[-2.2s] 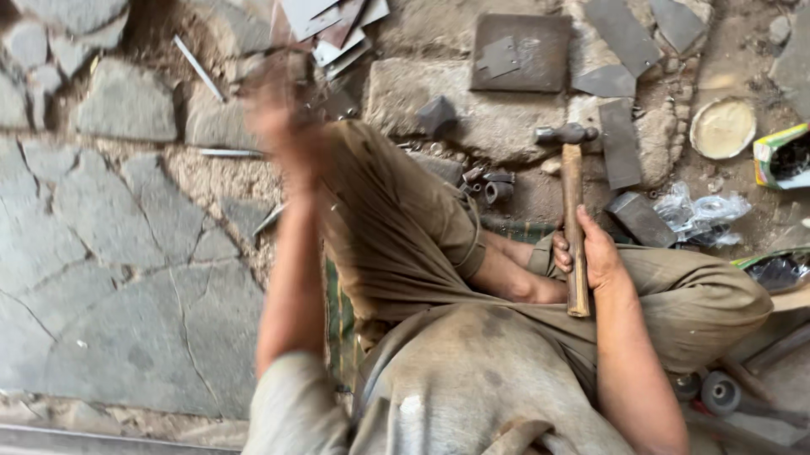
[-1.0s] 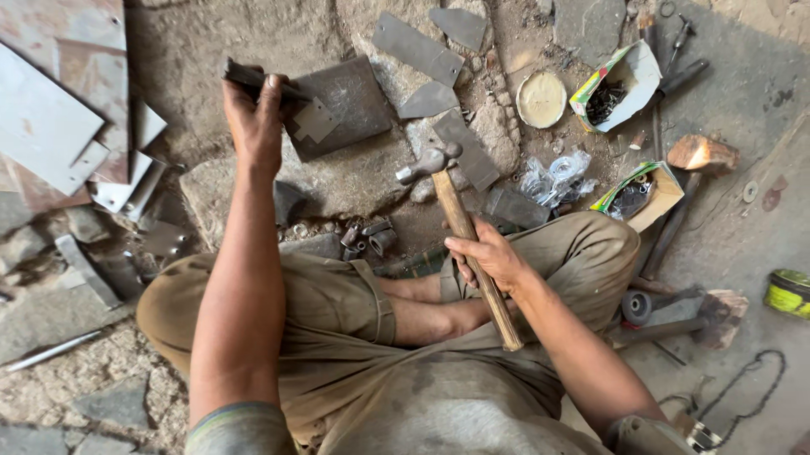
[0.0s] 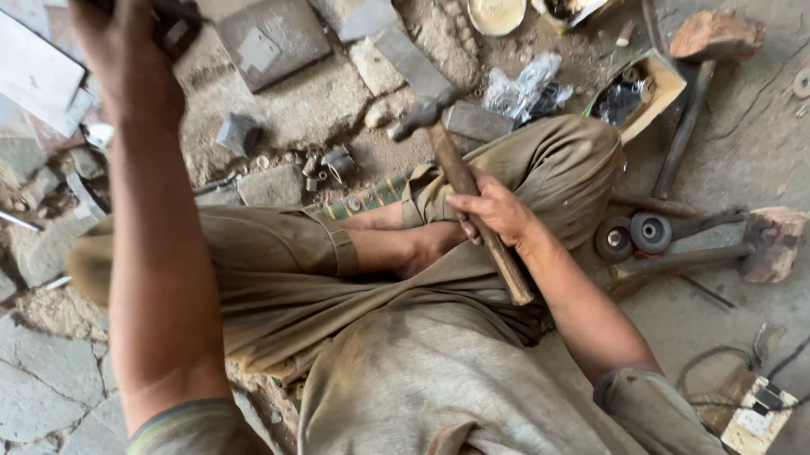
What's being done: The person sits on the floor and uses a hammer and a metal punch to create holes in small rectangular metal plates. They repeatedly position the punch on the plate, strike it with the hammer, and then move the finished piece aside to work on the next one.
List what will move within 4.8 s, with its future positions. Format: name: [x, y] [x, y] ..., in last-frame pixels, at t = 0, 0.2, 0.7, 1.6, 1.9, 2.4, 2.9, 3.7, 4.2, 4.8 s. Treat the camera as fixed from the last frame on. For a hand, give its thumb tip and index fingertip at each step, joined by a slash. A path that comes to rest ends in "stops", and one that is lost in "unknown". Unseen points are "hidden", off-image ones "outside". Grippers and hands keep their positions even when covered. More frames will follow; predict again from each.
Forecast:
ball-peen hammer with wooden handle: [461, 183] [451, 181] [427, 151] [325, 42] [403, 106] [383, 53] [418, 132] [432, 151] [425, 157] [419, 160]
long dark steel chisel: [158, 13] [180, 43] [215, 29] [244, 30] [238, 41] [255, 40] [248, 46] [199, 127] [226, 134] [226, 134]
left hand: outside [183, 32]/[156, 21] [232, 29]/[213, 25] [269, 32]/[253, 30] [259, 47]/[241, 40] [279, 49]/[266, 44] [292, 74]/[253, 47] [214, 131]/[205, 125] [156, 141]/[152, 141] [138, 85]/[135, 90]
right hand: [451, 199]/[444, 170] [443, 202]/[440, 176] [418, 176]/[418, 159] [329, 67]/[349, 69] [398, 120]/[406, 129] [360, 88]/[371, 85] [411, 135]/[414, 145] [427, 140]/[424, 160] [418, 144]/[417, 162] [412, 150]/[412, 167]

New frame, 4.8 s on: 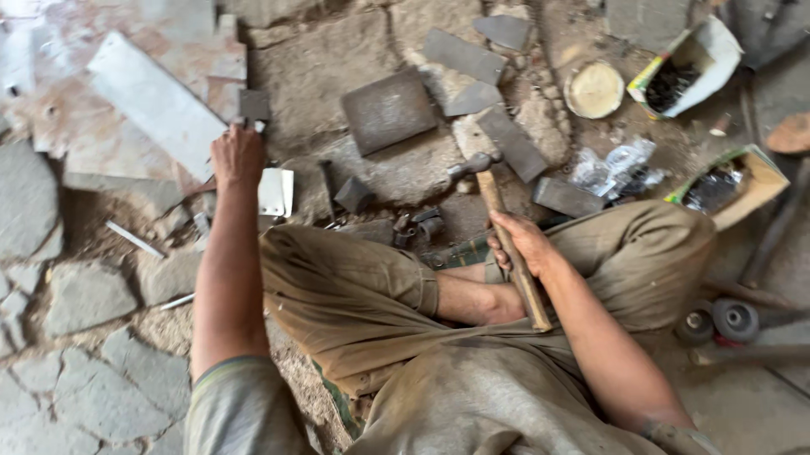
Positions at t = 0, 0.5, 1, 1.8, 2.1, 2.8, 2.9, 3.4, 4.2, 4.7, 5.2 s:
ball-peen hammer with wooden handle: [499, 221] [495, 225] [495, 228] [494, 218] [508, 231] [505, 110] [561, 96] [496, 139] [532, 139] [451, 137] [491, 184]
small rectangular metal plate with holes: hidden [362, 117] [378, 109] [378, 109] [378, 109] [378, 109] [378, 109] [378, 109] hidden hidden [372, 111]
short steel punch: hidden hidden hidden [435, 205] [355, 83] [372, 89] [376, 90] [348, 82] [386, 101] [379, 107] [452, 169]
left hand: [256, 134]/[251, 137] [348, 128]/[351, 131] [392, 219]/[378, 206] [425, 204]/[422, 197] [372, 86]/[365, 81] [388, 96]/[381, 93] [391, 99]/[379, 97] [370, 85]/[366, 87] [395, 111]/[391, 95] [392, 111]/[384, 100] [370, 122]/[345, 121]
right hand: [494, 212]/[491, 227] [488, 214]/[488, 226] [487, 211]/[486, 224] [492, 209]/[489, 224] [503, 253]/[506, 256] [512, 174]/[508, 170] [532, 170]/[520, 145] [503, 181]/[500, 185] [533, 190]/[516, 188] [469, 177]/[471, 183] [500, 208]/[505, 217]

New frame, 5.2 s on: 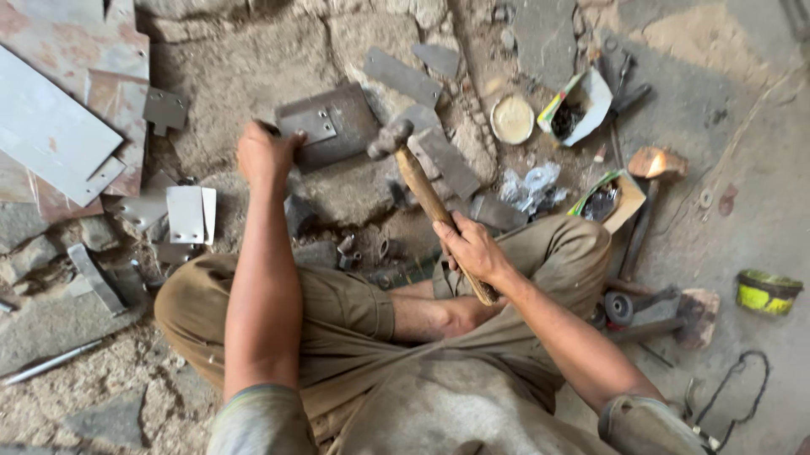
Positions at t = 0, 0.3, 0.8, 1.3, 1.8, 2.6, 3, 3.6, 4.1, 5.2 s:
ball-peen hammer with wooden handle: [430, 202] [700, 165] [694, 116] [465, 130] [499, 113] [396, 152] [378, 147] [366, 142] [384, 156] [423, 231]
small rectangular metal plate with holes: [310, 126] [304, 129] [306, 129] [305, 126] [311, 121] [324, 127] [324, 126] [327, 127] [332, 126] [348, 131]
left hand: [299, 136]/[268, 134] [306, 141]/[281, 139] [310, 136]/[286, 132] [306, 131]/[285, 122] [309, 135]/[289, 115] [318, 150]/[307, 125] [325, 153]/[309, 125] [321, 158]/[309, 129] [317, 161]/[304, 130] [313, 156]/[304, 123]
right hand: [441, 225]/[444, 234] [629, 210]/[590, 155] [598, 200]/[579, 156] [470, 189]/[457, 192] [488, 201]/[464, 192] [417, 188]/[420, 185] [409, 190]/[419, 198] [395, 185]/[408, 195] [409, 196]/[425, 202] [441, 240]/[427, 270]

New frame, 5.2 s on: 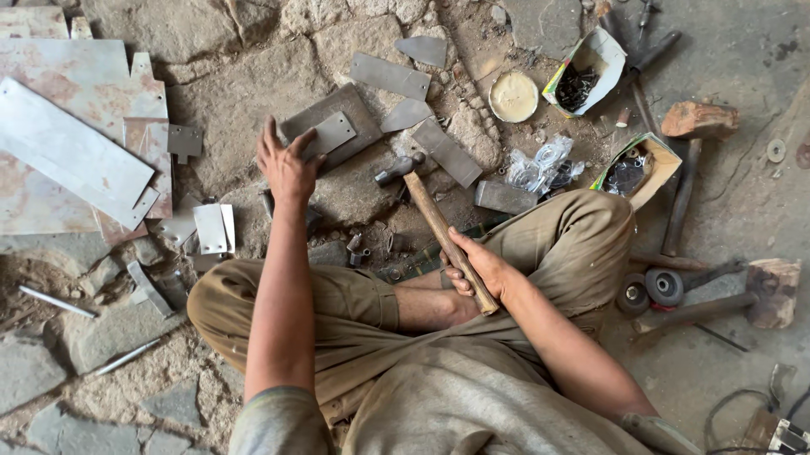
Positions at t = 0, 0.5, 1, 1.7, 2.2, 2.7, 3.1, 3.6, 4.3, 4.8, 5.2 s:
ball-peen hammer with wooden handle: [435, 221] [432, 217] [433, 172] [428, 89] [437, 115] [404, 133] [406, 162] [425, 243] [460, 216] [467, 210] [443, 182]
long dark steel chisel: [268, 205] [268, 205] [268, 205] [268, 205] [268, 205] [268, 205] [268, 205] [268, 205] [305, 206] [281, 123] [285, 122]
faceted dark metal block: hidden [309, 215] [324, 130] [323, 131] [344, 124] [316, 153] [302, 155] [289, 144] [259, 176] stops
left hand: [325, 161]/[313, 132] [298, 216]/[309, 197] [345, 150]/[317, 109] [351, 150]/[324, 108] [365, 148]/[343, 111] [334, 171]/[311, 136] [323, 169]/[289, 127] [313, 153]/[293, 124] [312, 222]/[293, 211] [295, 121]/[280, 120] [306, 128]/[286, 123]
right hand: [454, 229]/[444, 260] [436, 208]/[421, 225] [439, 195]/[440, 200] [451, 147]/[437, 155] [460, 154]/[454, 169] [428, 183]/[420, 185] [422, 187]/[425, 203] [438, 241]/[433, 269] [469, 227]/[466, 244] [475, 237]/[471, 248] [454, 213]/[453, 227]

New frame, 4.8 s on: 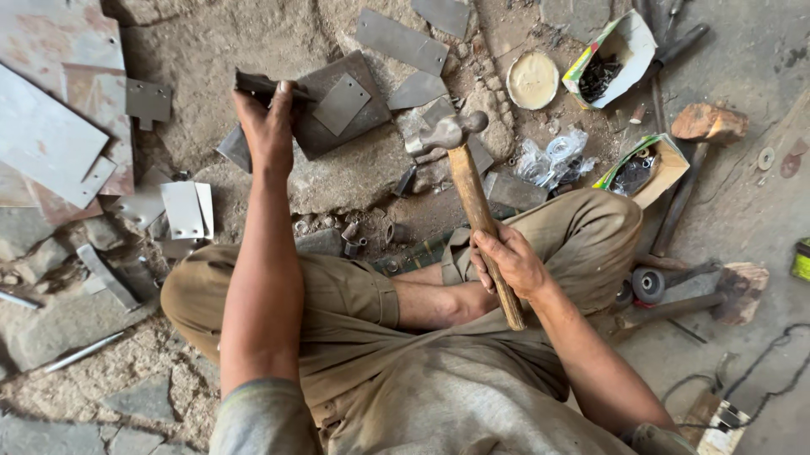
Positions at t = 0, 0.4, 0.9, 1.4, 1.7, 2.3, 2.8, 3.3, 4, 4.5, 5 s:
ball-peen hammer with wooden handle: [473, 202] [453, 172] [468, 149] [448, 158] [465, 171] [514, 174] [463, 159] [458, 147] [464, 147] [491, 142] [444, 152]
long dark steel chisel: [271, 88] [276, 88] [303, 94] [298, 102] [303, 103] [312, 102] [297, 69] [303, 65] [325, 82] [328, 80] [312, 81]
left hand: [283, 83]/[263, 80] [295, 92]/[271, 83] [333, 98]/[295, 88] [309, 99]/[287, 94] [314, 104]/[291, 98] [335, 113]/[315, 98] [304, 66]/[289, 66] [311, 70]/[296, 63] [329, 85]/[316, 78] [333, 81]/[315, 74] [317, 85]/[309, 73]
right hand: [480, 233]/[473, 242] [465, 209]/[459, 221] [479, 213]/[457, 204] [472, 204]/[465, 214] [481, 208]/[475, 223] [512, 236]/[483, 231] [480, 201]/[475, 212] [478, 191]/[468, 201] [481, 186]/[472, 200] [509, 203]/[487, 206] [464, 192]/[459, 198]

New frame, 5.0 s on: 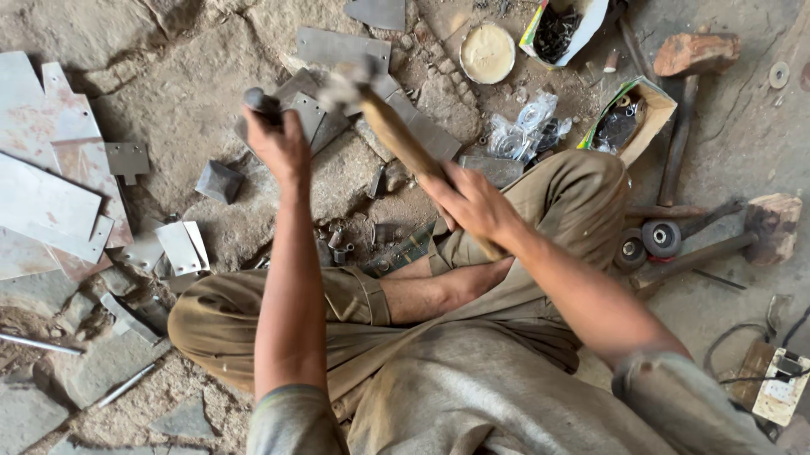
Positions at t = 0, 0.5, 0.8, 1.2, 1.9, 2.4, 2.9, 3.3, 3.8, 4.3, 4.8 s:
ball-peen hammer with wooden handle: [405, 145] [432, 212] [433, 214] [435, 217] [424, 224] [419, 223] [464, 209] [476, 220] [475, 214] [481, 218] [462, 213]
long dark steel chisel: [265, 106] [249, 155] [73, 204] [162, 300] hidden hidden hidden hidden hidden hidden hidden
small rectangular metal plate with holes: [305, 118] [163, 156] [69, 181] [46, 196] stops
small rectangular metal plate with holes: [178, 248] [178, 248] [178, 248] [178, 248] [186, 242] [180, 172] [292, 133] stops
short steel punch: [377, 181] [377, 181] [377, 181] [377, 181] [377, 181] [377, 181] [377, 181] [376, 178] [377, 177] [270, 133] [265, 95]
left hand: [282, 106]/[271, 97] [255, 158]/[256, 169] [106, 204]/[93, 210] [186, 307]/[151, 321] [191, 269]/[163, 229] [172, 202]/[172, 200] [268, 160]/[281, 151] [369, 187]/[356, 181] [371, 189]/[361, 184] [297, 132]/[286, 124] [291, 98]/[276, 82]
right hand: [431, 181]/[432, 187] [435, 210]/[437, 235] [435, 208]/[435, 234] [437, 209]/[435, 234] [428, 211]/[424, 239] [428, 211]/[422, 240] [473, 215]/[463, 233] [477, 220]/[469, 236] [475, 217]/[470, 231] [479, 225]/[480, 239] [463, 238]/[465, 242]

